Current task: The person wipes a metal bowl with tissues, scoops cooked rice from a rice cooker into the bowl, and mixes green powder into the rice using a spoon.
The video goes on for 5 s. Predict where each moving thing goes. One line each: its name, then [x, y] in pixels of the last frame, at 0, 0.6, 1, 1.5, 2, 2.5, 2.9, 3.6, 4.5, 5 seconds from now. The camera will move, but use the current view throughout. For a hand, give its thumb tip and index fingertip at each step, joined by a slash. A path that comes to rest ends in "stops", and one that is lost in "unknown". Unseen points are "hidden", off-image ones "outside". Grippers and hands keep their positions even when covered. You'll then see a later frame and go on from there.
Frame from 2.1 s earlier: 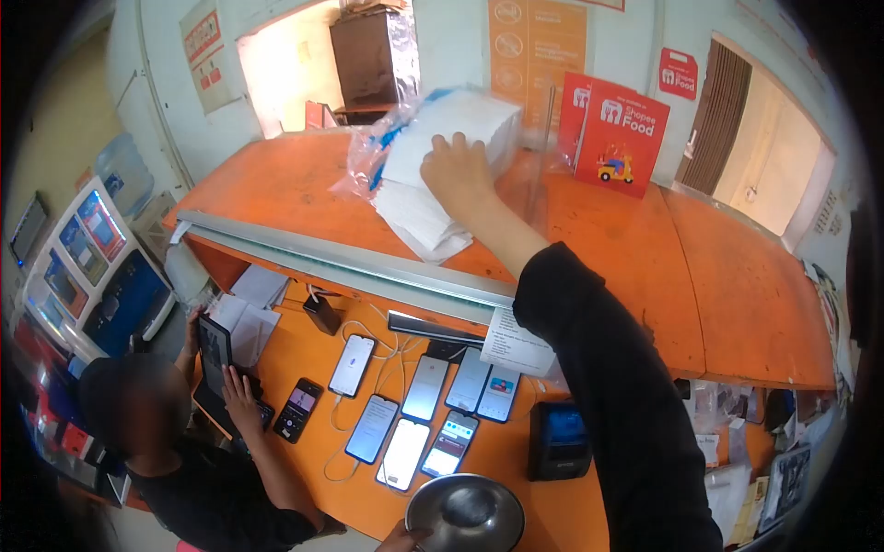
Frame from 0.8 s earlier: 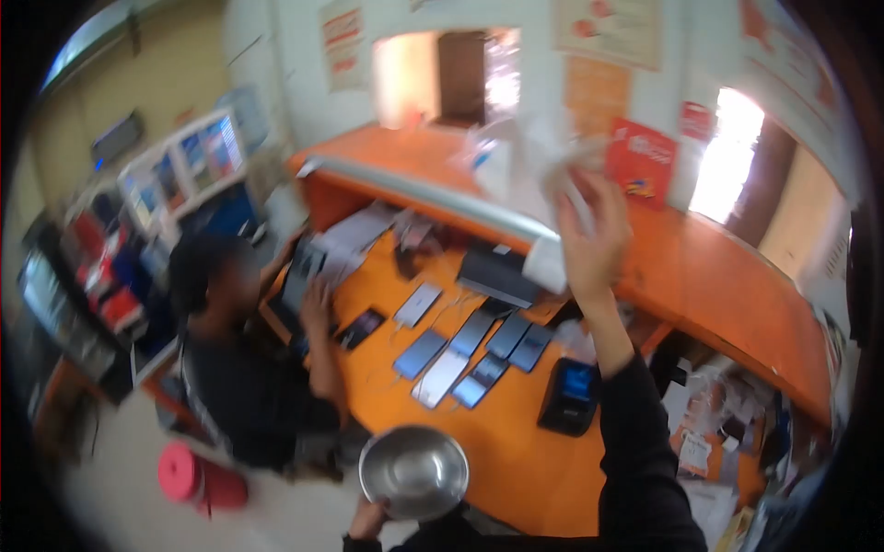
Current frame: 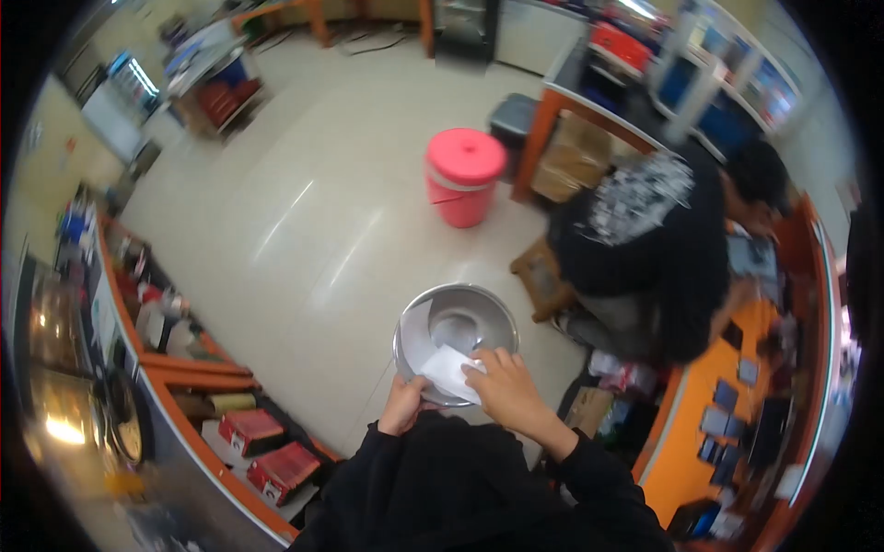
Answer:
stainless steel bowl: [456, 338] [357, 175] [357, 90] [374, 45] [441, 18] [530, 18] [544, 46] stops
white tissue sheet: [453, 371] [388, 118] [388, 32] [445, 26] [457, 22] [511, 22] [555, 24] [562, 19] hidden hidden
white tissue sheet: [416, 335] [344, 182] [348, 96] [368, 47] [437, 18] [519, 16] [522, 24] [527, 38] hidden hidden
grey patterned tumbler with straw: hidden [586, 42] [586, 42] [586, 42] [586, 42] [586, 42] [586, 42] [578, 30] outside outside
left hand: [426, 378]/[429, 363] [331, 184]/[338, 191] [342, 100]/[340, 102] [355, 48]/[359, 49] [433, 17]/[435, 20] [518, 13]/[531, 8] [546, 47]/[553, 44] stops
right hand: [482, 383]/[469, 367] [406, 113]/[399, 114] [411, 30]/[405, 23] [453, 21]/[452, 24] [467, 20]/[470, 20] [517, 24]/[523, 22] [569, 25]/[581, 27] [572, 21]/[584, 24] outside outside

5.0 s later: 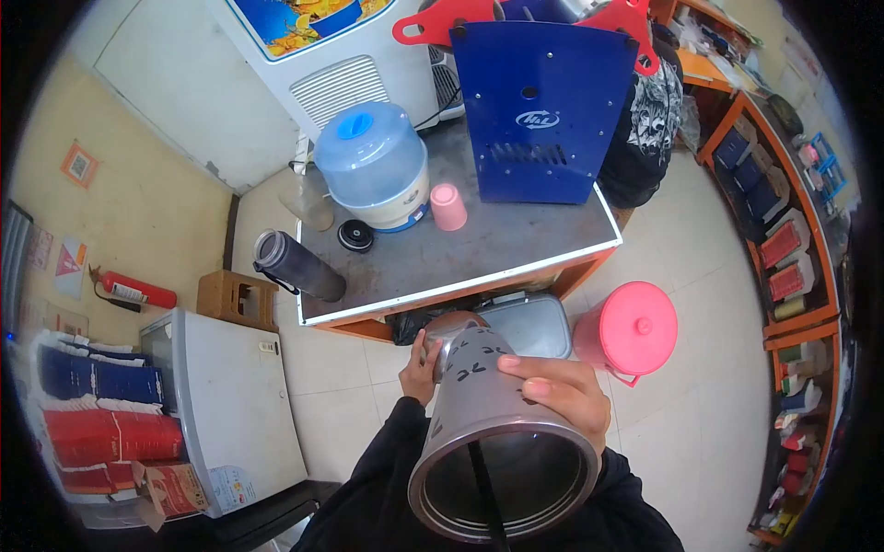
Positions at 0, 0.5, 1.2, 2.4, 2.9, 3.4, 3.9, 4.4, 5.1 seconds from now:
stainless steel bowl: [449, 337] [451, 332] [457, 332] [464, 333] [429, 353] [412, 370] [407, 371] stops
white tissue sheet: hidden hidden hidden hidden [424, 364] [413, 380] [407, 379] [407, 381] [417, 392]
grey patterned tumbler with straw: [495, 435] [489, 429] [497, 411] [462, 452] [428, 458] [408, 447] stops
left hand: [429, 360]/[439, 340] [431, 361]/[440, 339] [438, 360]/[443, 337] [448, 364]/[436, 337] [413, 384]/[394, 359] [402, 402]/[381, 385] stops
right hand: [480, 427]/[520, 378] [478, 413]/[515, 358] [480, 396]/[520, 328] [453, 423]/[478, 370] [427, 434]/[439, 392] [412, 439]/[420, 396] [409, 429]/[414, 384] stops

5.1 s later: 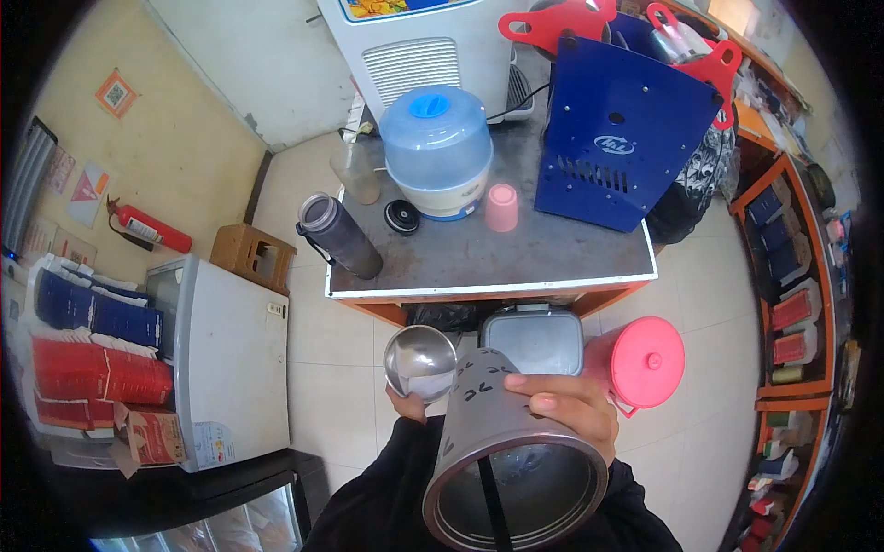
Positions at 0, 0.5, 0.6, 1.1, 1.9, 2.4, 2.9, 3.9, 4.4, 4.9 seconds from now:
stainless steel bowl: [420, 363] [416, 361] [416, 360] [414, 364] [413, 366] [401, 378] [385, 398] [427, 348] [444, 337] [477, 312]
white tissue sheet: hidden hidden hidden hidden hidden [455, 421] [436, 281] [435, 308] [512, 314] [614, 302]
white tissue sheet: [430, 385] [430, 385] [430, 384] [431, 386] [430, 385] [419, 392] [406, 414] [433, 379] [437, 374] hidden
grey patterned tumbler with straw: [508, 455] [510, 449] [509, 449] [500, 459] [487, 458] [469, 315] [453, 214] [460, 211] stops
left hand: [411, 393]/[391, 375] [410, 393]/[390, 376] [410, 393]/[390, 377] [412, 397]/[393, 382] [413, 399]/[391, 387] [406, 404]/[384, 392] [390, 432]/[364, 419] [405, 391]/[385, 364] [402, 371]/[390, 324] [429, 321]/[439, 284]
right hand: [492, 437]/[526, 394] [496, 432]/[526, 387] [494, 430]/[527, 382] [486, 436]/[519, 390] [478, 443]/[502, 392] [448, 368]/[479, 270] [437, 231]/[469, 192] [464, 363]/[468, 363] [560, 346]/[574, 324] [648, 353]/[649, 331]

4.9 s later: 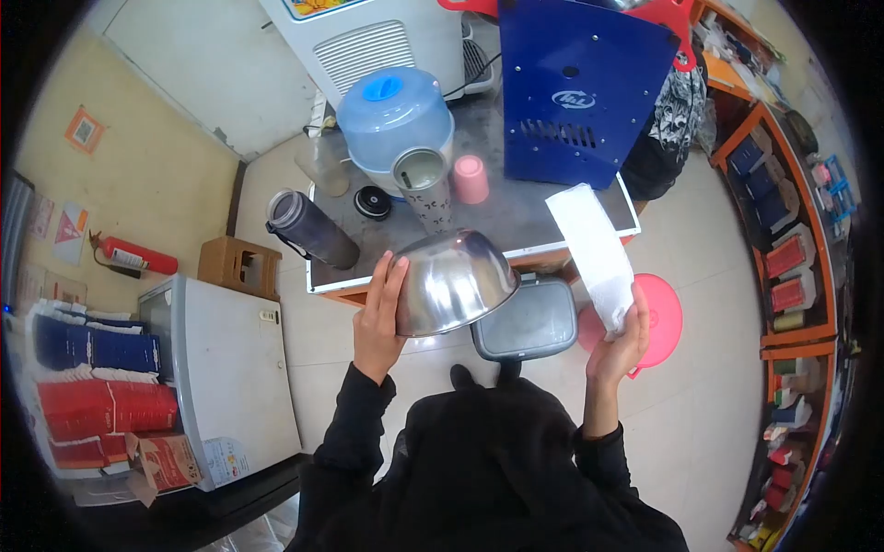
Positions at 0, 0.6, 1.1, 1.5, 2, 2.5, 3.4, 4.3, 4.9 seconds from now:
stainless steel bowl: [449, 283] [479, 273] [489, 270] [501, 278] [483, 283] [474, 287] [407, 360] [354, 375] [364, 378]
white tissue sheet: [594, 258] [628, 263] [614, 268] [620, 289] [624, 288] [633, 269] [496, 130] [443, 171] [522, 221]
white tissue sheet: hidden hidden hidden hidden [480, 378] [450, 380] [419, 381] [368, 387] [381, 390]
grey patterned tumbler with straw: [425, 190] [425, 190] [425, 190] [425, 190] [425, 190] [425, 190] [425, 190] [421, 270] [437, 409]
left hand: [402, 299]/[404, 259] [420, 278]/[431, 244] [426, 272]/[440, 239] [439, 278]/[450, 248] [425, 283]/[429, 261] [415, 295]/[408, 261] [386, 400]/[358, 371] [353, 418]/[313, 392] [358, 421]/[320, 396]
right hand: [637, 306]/[635, 283] [632, 306]/[648, 287] [624, 314]/[632, 277] [636, 317]/[644, 278] [646, 304]/[646, 281] [625, 298]/[631, 278] [405, 221]/[464, 152] [381, 304]/[442, 206] [415, 393]/[481, 346]

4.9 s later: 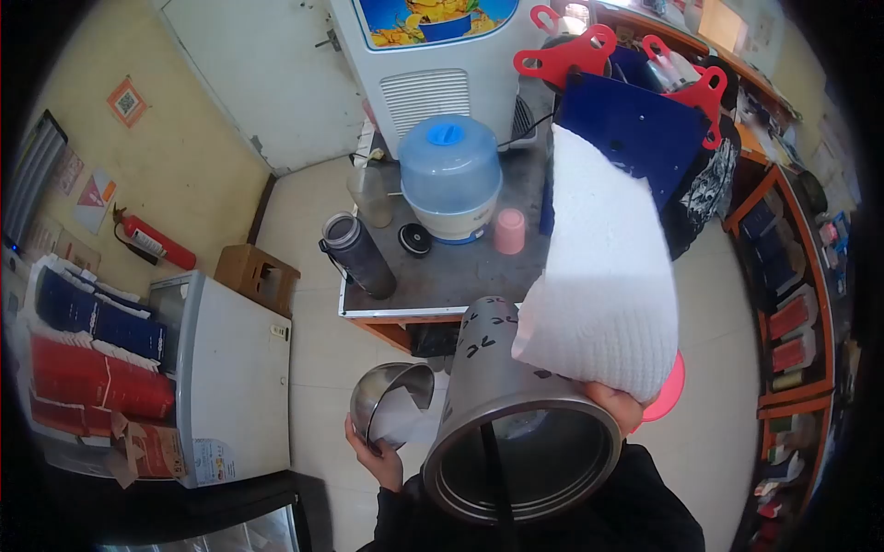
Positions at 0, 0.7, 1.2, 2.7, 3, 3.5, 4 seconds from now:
stainless steel bowl: [392, 403] [391, 404] [390, 404] [356, 428] [362, 410] [445, 374] [588, 420]
white tissue sheet: [602, 276] [617, 276] [605, 267] [458, 183] [472, 182] [617, 349] [690, 503]
white tissue sheet: [407, 417] [405, 417] [402, 415] [367, 439] [372, 422] [453, 395] [572, 451]
grey patterned tumbler with straw: [511, 421] [512, 434] [502, 428] [455, 230] [459, 236] stops
left hand: [380, 443]/[347, 415] [379, 444]/[348, 415] [377, 444]/[345, 415] [356, 467]/[321, 447] [354, 448]/[326, 431] [418, 404]/[413, 379] [544, 450]/[541, 417]
right hand: [498, 406]/[569, 364] [508, 422]/[564, 396] [495, 416]/[535, 400] [433, 241]/[474, 204] [446, 240]/[490, 204] [620, 370]/[637, 362] [701, 497]/[710, 487]

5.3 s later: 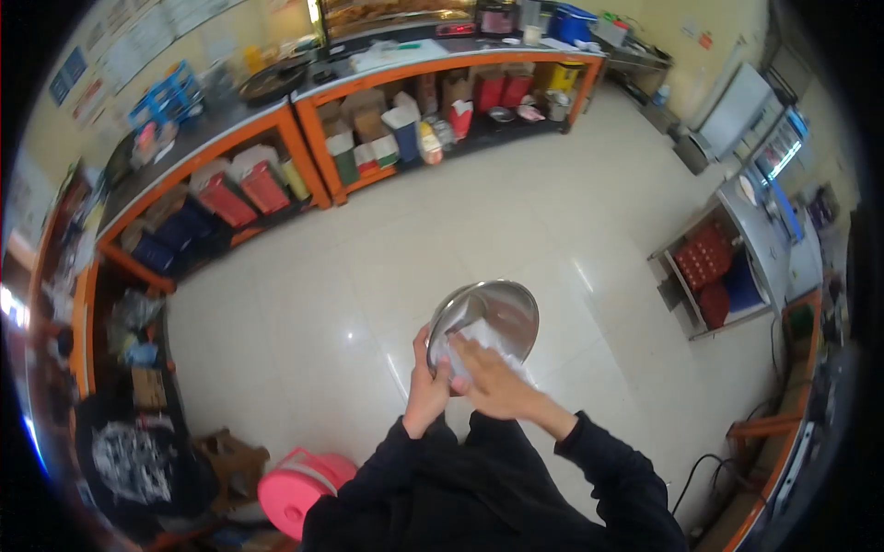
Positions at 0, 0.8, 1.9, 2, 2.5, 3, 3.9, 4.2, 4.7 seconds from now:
stainless steel bowl: [483, 331] [546, 110] [549, 68] [550, 58] [557, 42] [549, 39] [535, 37] stops
white tissue sheet: [483, 351] [541, 131] [550, 73] [548, 66] [558, 49] [549, 51] [536, 43] stops
white tissue sheet: [445, 335] [526, 100] [537, 67] [538, 55] [548, 37] [542, 37] [535, 38] stops
left hand: [446, 357]/[426, 325] [521, 110]/[512, 90] [535, 53]/[532, 44] [535, 59]/[532, 52] [547, 42]/[540, 36] [535, 36]/[529, 32] [523, 36]/[520, 33] stops
right hand: [454, 382]/[457, 340] [532, 144]/[527, 128] [546, 79]/[544, 72] [543, 71]/[541, 65] [556, 53]/[554, 49] [549, 57]/[545, 52] [532, 43]/[531, 42] [530, 40]/[527, 44] [529, 40]/[528, 36]

